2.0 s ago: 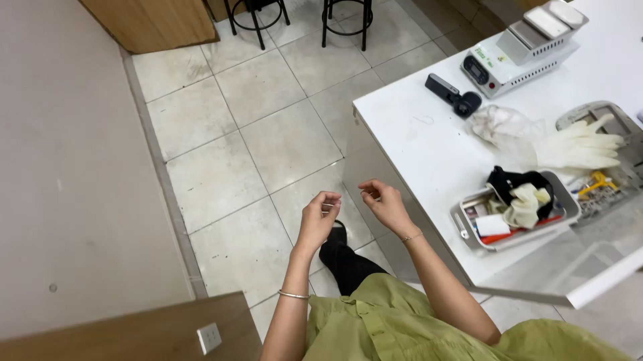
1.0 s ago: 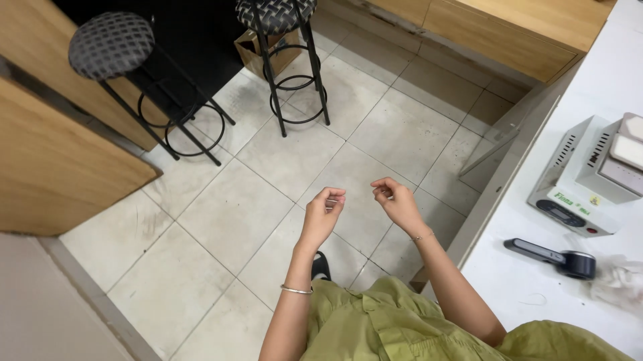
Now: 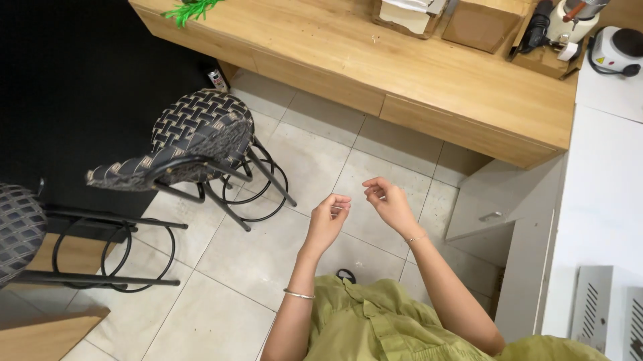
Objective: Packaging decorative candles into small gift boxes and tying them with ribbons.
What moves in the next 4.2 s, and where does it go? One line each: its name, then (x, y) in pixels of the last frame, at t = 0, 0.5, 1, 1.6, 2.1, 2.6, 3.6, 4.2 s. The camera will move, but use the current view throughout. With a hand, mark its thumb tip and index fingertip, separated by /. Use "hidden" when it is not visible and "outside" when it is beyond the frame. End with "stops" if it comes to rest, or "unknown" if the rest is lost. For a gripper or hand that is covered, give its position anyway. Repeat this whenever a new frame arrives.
left hand: (348, 207)/(348, 200) (324, 63)/(325, 58) outside outside outside outside outside outside
right hand: (370, 193)/(366, 185) (344, 82)/(340, 77) outside outside outside outside outside outside

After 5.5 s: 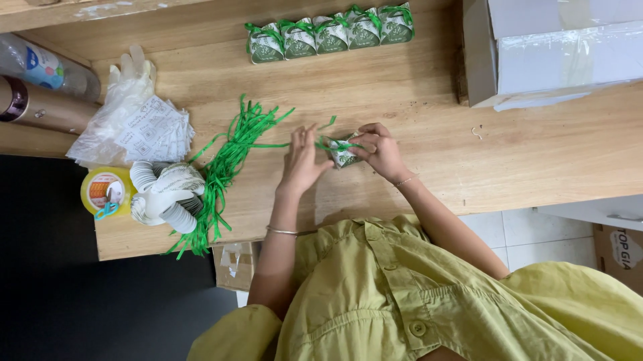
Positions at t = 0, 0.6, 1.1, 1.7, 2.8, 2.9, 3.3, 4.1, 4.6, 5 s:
green and white paper gift box: (344, 151) (356, 147) (355, 155) (358, 182) (337, 159) (339, 164) (334, 162) (332, 156) (333, 151) (333, 157)
green ribbon: (339, 146) (343, 143) (348, 148) (345, 161) (331, 159) (331, 161) (325, 163) (325, 157) (329, 152) (332, 154)
left hand: (333, 158)/(315, 117) (362, 152)/(346, 142) (364, 169)/(351, 148) (354, 173)/(353, 168) (321, 155)/(312, 144) (333, 159)/(329, 154) (333, 167)/(327, 164) (334, 156)/(329, 150) stops
right hand: (351, 151)/(352, 138) (365, 140)/(366, 131) (357, 146)/(360, 138) (362, 162)/(363, 150) (353, 153)/(348, 151) (354, 155)/(345, 155) (351, 162)/(341, 160) (335, 163)/(336, 153) (338, 158)/(339, 152) (339, 157)/(340, 149)

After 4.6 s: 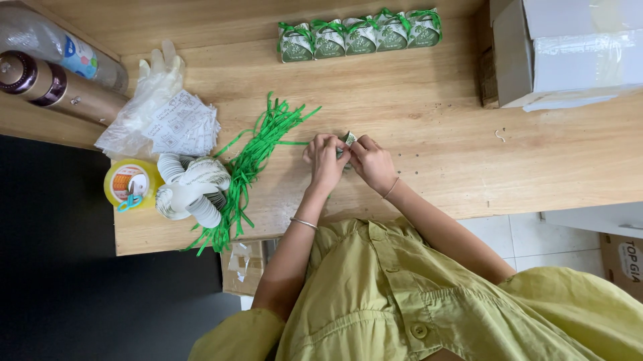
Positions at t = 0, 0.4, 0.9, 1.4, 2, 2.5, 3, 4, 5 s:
green ribbon: (343, 149) (345, 151) (347, 149) (349, 142) (360, 178) (349, 140) (435, 122) (285, 123) hidden
left hand: (348, 152)/(342, 147) (344, 152)/(339, 146) (339, 149)/(335, 144) (336, 150)/(331, 146) (372, 161)/(339, 118) (340, 162)/(321, 129) (361, 160)/(334, 110) (275, 180)/(256, 163) (351, 173)/(339, 141)
right hand: (350, 156)/(352, 150) (352, 155)/(354, 147) (367, 142)/(370, 134) (371, 138)/(368, 141) (416, 97)/(401, 124) (356, 165)/(366, 155) (505, 108)/(500, 116) (308, 107)/(305, 91) (371, 138)/(370, 136)

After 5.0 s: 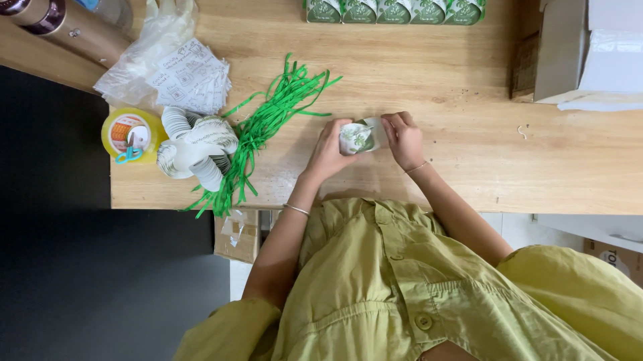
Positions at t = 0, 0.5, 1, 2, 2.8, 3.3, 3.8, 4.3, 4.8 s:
green and white paper gift box: (358, 137) (350, 142) (353, 137) (354, 150) (365, 149) stops
printed plastic sachet: hidden hidden hidden (358, 151) (354, 146) (346, 141) (358, 132) (351, 142) (359, 118)
left hand: (357, 156)/(349, 121) (348, 142)/(336, 127) (350, 133)/(340, 126) (335, 160)/(345, 134) (353, 128)/(362, 132) (344, 130)/(328, 105) (356, 141)/(340, 108) (346, 149)/(334, 125) (341, 127)/(328, 116)
right hand: (383, 122)/(382, 119) (361, 133)/(361, 135) (363, 127)/(370, 127) (357, 163)/(351, 135) (353, 143)/(355, 119) (357, 151)/(356, 136) (376, 135)/(383, 127) (374, 147)/(377, 143) (400, 119)/(397, 114)

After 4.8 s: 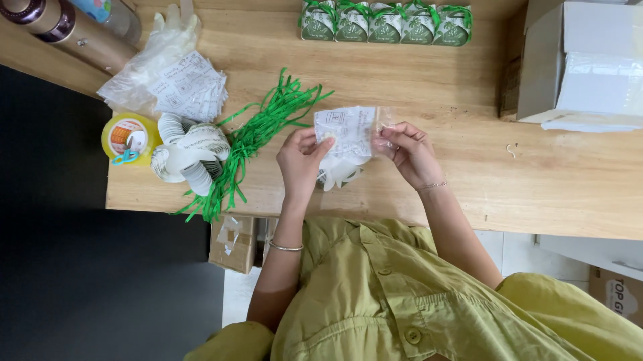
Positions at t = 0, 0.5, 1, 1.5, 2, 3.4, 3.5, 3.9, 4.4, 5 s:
printed plastic sachet: (350, 132) (358, 132) (369, 134) (333, 112) (315, 115) (309, 117) (310, 117) (311, 119) (312, 120) (303, 132)
small white flower candle: (330, 137) (344, 138) (368, 145) (395, 120) (405, 105) (420, 82) (419, 84) (405, 98) (410, 94) (382, 85)
left hand: (332, 140)/(320, 129) (337, 139)/(331, 123) (364, 137)/(356, 130) (312, 121)/(301, 111) (296, 126)/(286, 118) (292, 126)/(283, 119) (293, 127)/(284, 119) (294, 128)/(285, 120) (296, 129)/(287, 121) (290, 141)/(273, 127)
right hand: (390, 134)/(387, 129) (409, 151)/(388, 139) (383, 148)/(374, 141) (401, 127)/(402, 121) (418, 111)/(412, 83) (439, 88)/(433, 69) (439, 90)/(432, 68) (407, 112)/(416, 81) (414, 106)/(414, 79) (384, 93)/(385, 83)

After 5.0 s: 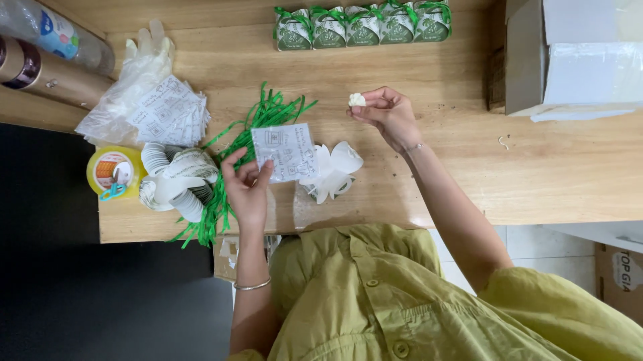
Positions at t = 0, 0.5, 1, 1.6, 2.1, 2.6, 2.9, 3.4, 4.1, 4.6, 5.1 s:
green and white paper gift box: (331, 171) (331, 171) (331, 171) (331, 171) (349, 158) (348, 149) (258, 154) (209, 178) (209, 173) (200, 164) (200, 164)
printed plastic sachet: (283, 152) (284, 159) (297, 161) (223, 135) (197, 104) stops
small white flower candle: (357, 100) (336, 71) (331, 80) (331, 80) (331, 80) (331, 80) (331, 80) (331, 80) (331, 80) hidden hidden
left hand: (270, 164)/(251, 152) (286, 188)/(265, 161) (290, 183)/(243, 146) (186, 122)/(163, 113) (170, 91)/(154, 73) (183, 174)/(170, 168) (216, 190)/(193, 175) (225, 201)/(175, 182) (220, 194)/(187, 173) (228, 175)/(224, 167) (292, 179)/(293, 172)
right hand: (361, 107)/(362, 96) (334, 76)/(342, 69) (300, 166)/(291, 151) (311, 152)/(308, 153) (365, 188)/(360, 167) (348, 180)/(347, 177) (265, 204)/(257, 198) (225, 208)/(218, 203) (219, 212)/(210, 193) (338, 58)/(337, 55) (323, 17)/(322, 10)

